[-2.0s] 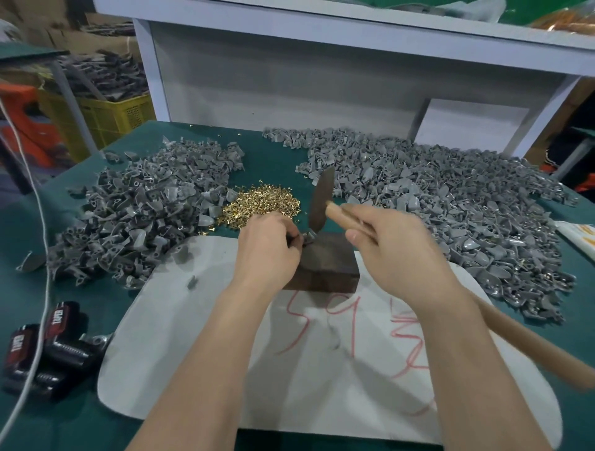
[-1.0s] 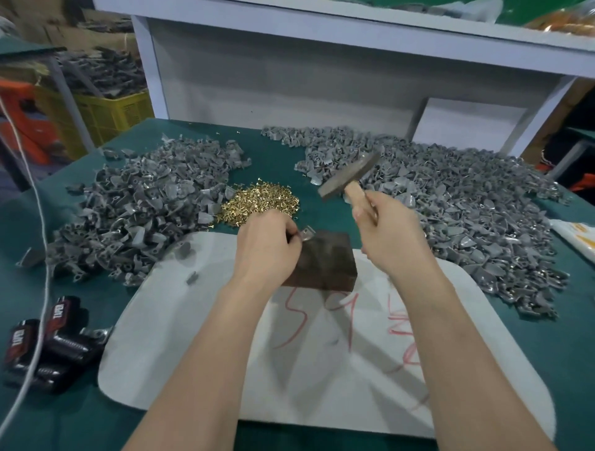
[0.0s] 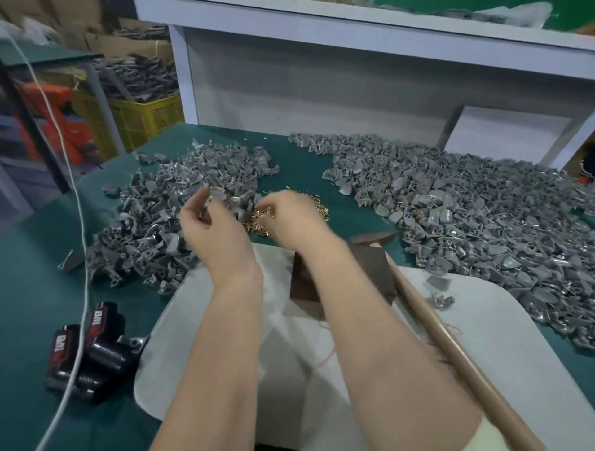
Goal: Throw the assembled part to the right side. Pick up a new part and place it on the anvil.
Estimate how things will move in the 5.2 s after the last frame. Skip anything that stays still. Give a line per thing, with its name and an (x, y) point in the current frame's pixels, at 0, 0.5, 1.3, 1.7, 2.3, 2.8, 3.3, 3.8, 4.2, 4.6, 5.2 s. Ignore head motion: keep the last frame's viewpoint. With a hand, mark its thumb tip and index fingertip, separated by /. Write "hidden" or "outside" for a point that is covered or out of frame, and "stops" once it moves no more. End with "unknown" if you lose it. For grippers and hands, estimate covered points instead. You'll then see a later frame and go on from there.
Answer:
small gray plastic part: hidden (245, 197) (276, 200) (312, 209) (322, 208) hidden hidden hidden hidden hidden hidden
small gray plastic part: hidden hidden hidden hidden hidden hidden (305, 209) (332, 240) (332, 244) (338, 245) (334, 249)
left hand: (214, 206)/(208, 190) (235, 191)/(226, 183) (276, 203)/(272, 197) (305, 208)/(310, 202) (302, 212)/(300, 198) (186, 192)/(177, 170) (300, 202)/(308, 213) (322, 238)/(331, 230) (321, 236)/(338, 217) (341, 245)/(333, 238) (329, 238)/(329, 243)
right hand: (263, 214)/(254, 205) (243, 197)/(248, 195) (286, 232)/(288, 222) (331, 194)/(319, 194) (325, 198)/(321, 214) (226, 238)/(233, 248) (299, 217)/(292, 201) (370, 226)/(356, 222) (348, 230)/(348, 228) (349, 230)/(344, 230) (337, 238)/(335, 241)

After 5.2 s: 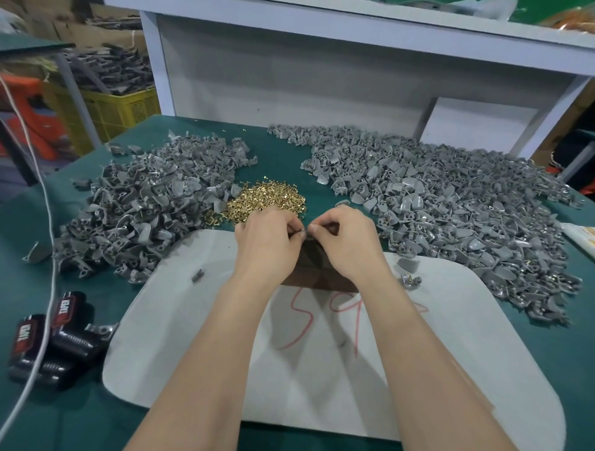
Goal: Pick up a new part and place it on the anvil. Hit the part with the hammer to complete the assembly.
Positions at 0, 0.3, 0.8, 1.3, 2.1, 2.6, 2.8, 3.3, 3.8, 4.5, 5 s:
wooden-handled hammer: (370, 256) (370, 256) (370, 256) (370, 256) (370, 256) (370, 256) (370, 256) (370, 256) (370, 256) (364, 248) (361, 243)
right hand: (310, 224)/(309, 227) (311, 222)/(310, 228) (315, 218)/(312, 219) (312, 224)/(312, 229) (321, 220)/(310, 222) (307, 221)/(304, 226) (310, 221)/(306, 228) (311, 223)/(310, 231) (312, 220)/(310, 227) (311, 219)/(306, 224) (368, 254)/(370, 263)

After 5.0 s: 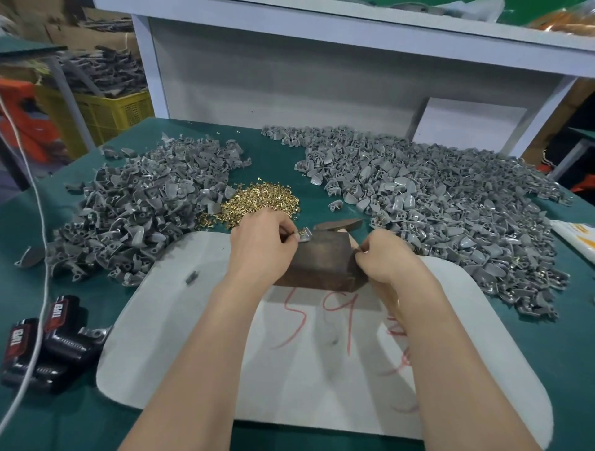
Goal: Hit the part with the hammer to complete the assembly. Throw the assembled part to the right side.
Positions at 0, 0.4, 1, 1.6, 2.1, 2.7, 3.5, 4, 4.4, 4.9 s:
wooden-handled hammer: (352, 242) (360, 227) (326, 216) (317, 216) (350, 232) (325, 230) stops
small gray plastic part: hidden hidden hidden hidden hidden hidden hidden (243, 183) (226, 179) (237, 182)
left hand: (295, 230)/(298, 233) (295, 229)/(297, 233) (292, 231)/(294, 235) (292, 231)/(292, 233) (293, 223)/(298, 227) (218, 177)/(212, 158) (145, 191)/(130, 172) (238, 184)/(237, 176) (221, 182)/(222, 180) (230, 186)/(229, 182)
right hand: (361, 253)/(363, 262) (358, 229)/(369, 247) (338, 227)/(321, 192) (333, 234)/(312, 199) (354, 234)/(347, 236) (326, 176)/(358, 133) unknown

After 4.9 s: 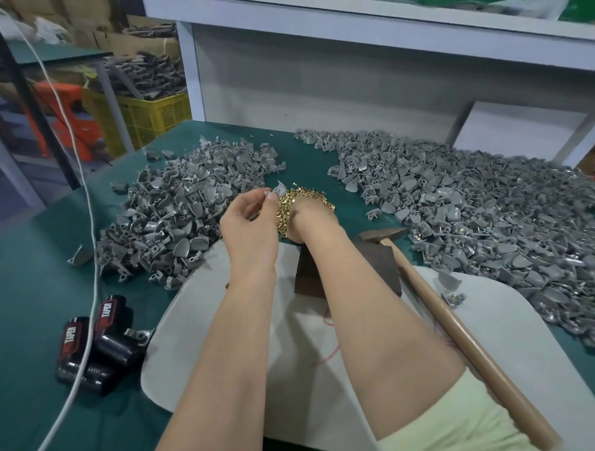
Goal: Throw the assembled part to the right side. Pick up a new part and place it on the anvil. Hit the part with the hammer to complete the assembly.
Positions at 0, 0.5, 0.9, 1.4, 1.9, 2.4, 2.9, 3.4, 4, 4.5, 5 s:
wooden-handled hammer: (397, 255) (397, 255) (397, 255) (397, 255) (397, 255) (397, 255) (397, 255) hidden hidden (402, 257) (403, 231)
small gray plastic part: (279, 190) (279, 190) (295, 194) (359, 215) (362, 220) (344, 248) stops
left hand: (272, 193)/(272, 190) (272, 194)/(273, 191) (287, 194)/(290, 191) (349, 215)/(353, 216) (355, 220)/(359, 219) (341, 237)/(343, 240) (341, 237)/(341, 238) (336, 237)/(340, 239) (338, 239)/(339, 241) (342, 244)/(343, 248) (338, 241)/(338, 247)
right hand: (298, 230)/(297, 217) (281, 220)/(282, 220) (314, 215)/(313, 217) (367, 223)/(352, 204) (368, 220)/(355, 210) (347, 241)/(344, 245) (350, 238)/(346, 243) (350, 236)/(348, 240) (347, 239)/(344, 244) (404, 273)/(403, 273) (400, 244)/(394, 219)

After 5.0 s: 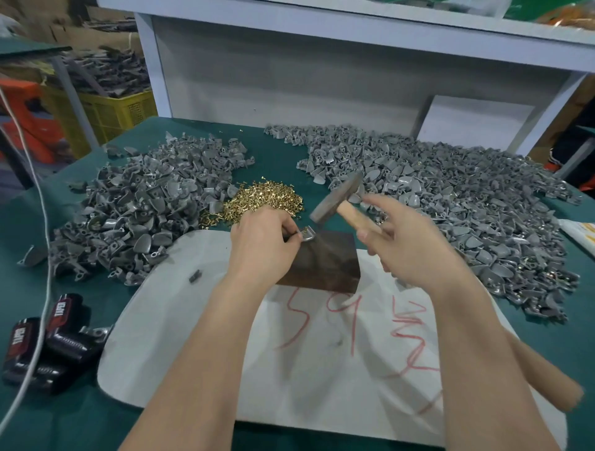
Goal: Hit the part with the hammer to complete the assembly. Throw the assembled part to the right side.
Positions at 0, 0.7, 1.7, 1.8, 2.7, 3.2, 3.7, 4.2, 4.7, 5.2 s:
wooden-handled hammer: (351, 214) (357, 180) (359, 242) stops
small gray plastic part: (307, 233) (306, 234) (312, 232) (317, 227) hidden hidden hidden hidden hidden hidden
small gray plastic part: hidden hidden hidden hidden hidden (259, 180) (218, 172) (236, 172) (221, 172) (290, 199)
left hand: (301, 230)/(300, 235) (299, 229)/(296, 235) (303, 223)/(305, 226) (307, 221)/(309, 223) (167, 163)/(156, 139) (256, 184)/(261, 177) (204, 177)/(213, 179) (227, 178)/(228, 177) (212, 178)/(213, 178) (282, 198)/(283, 195)
right hand: (359, 229)/(353, 206) (361, 212)/(344, 165) (364, 227)/(359, 227) (342, 205)/(338, 202) (177, 216)/(177, 217) (277, 177)/(274, 188) (253, 224)/(252, 213) (269, 206)/(267, 206) (252, 216)/(250, 217) (321, 198)/(317, 193)

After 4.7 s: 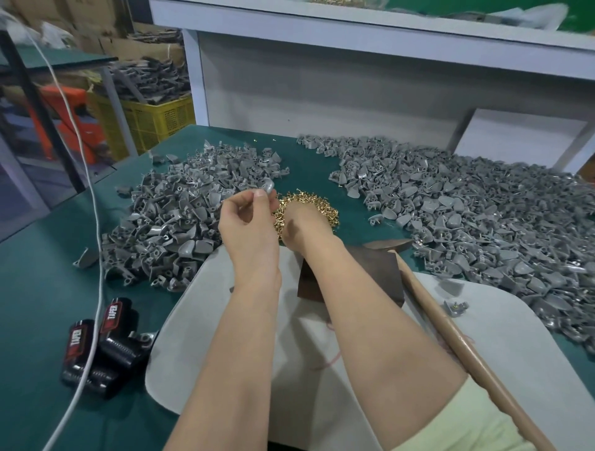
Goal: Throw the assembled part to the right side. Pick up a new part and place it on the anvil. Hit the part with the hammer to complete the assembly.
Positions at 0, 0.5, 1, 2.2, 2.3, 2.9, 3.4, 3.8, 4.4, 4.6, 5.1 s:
wooden-handled hammer: (402, 264) (402, 264) hidden hidden hidden hidden hidden hidden (424, 243) (420, 211) (382, 236)
small gray plastic part: (267, 186) (334, 216) (356, 252) (349, 256) (349, 256) (350, 256) (348, 255) stops
left hand: (257, 192)/(260, 192) (325, 214)/(328, 211) (355, 239)/(356, 234) (347, 249)/(349, 250) (347, 249)/(349, 250) (347, 248)/(346, 249) (341, 246)/(341, 246) (343, 247)/(343, 249) (341, 245)/(339, 249) stops
right hand: (288, 228)/(286, 229) (363, 214)/(359, 210) (364, 236)/(358, 225) (356, 246)/(353, 247) (357, 247)/(354, 248) (357, 245)/(355, 248) (358, 241)/(352, 234) (355, 243)/(352, 241) (424, 255)/(427, 256) (420, 221)/(419, 190) (383, 244)/(372, 212)

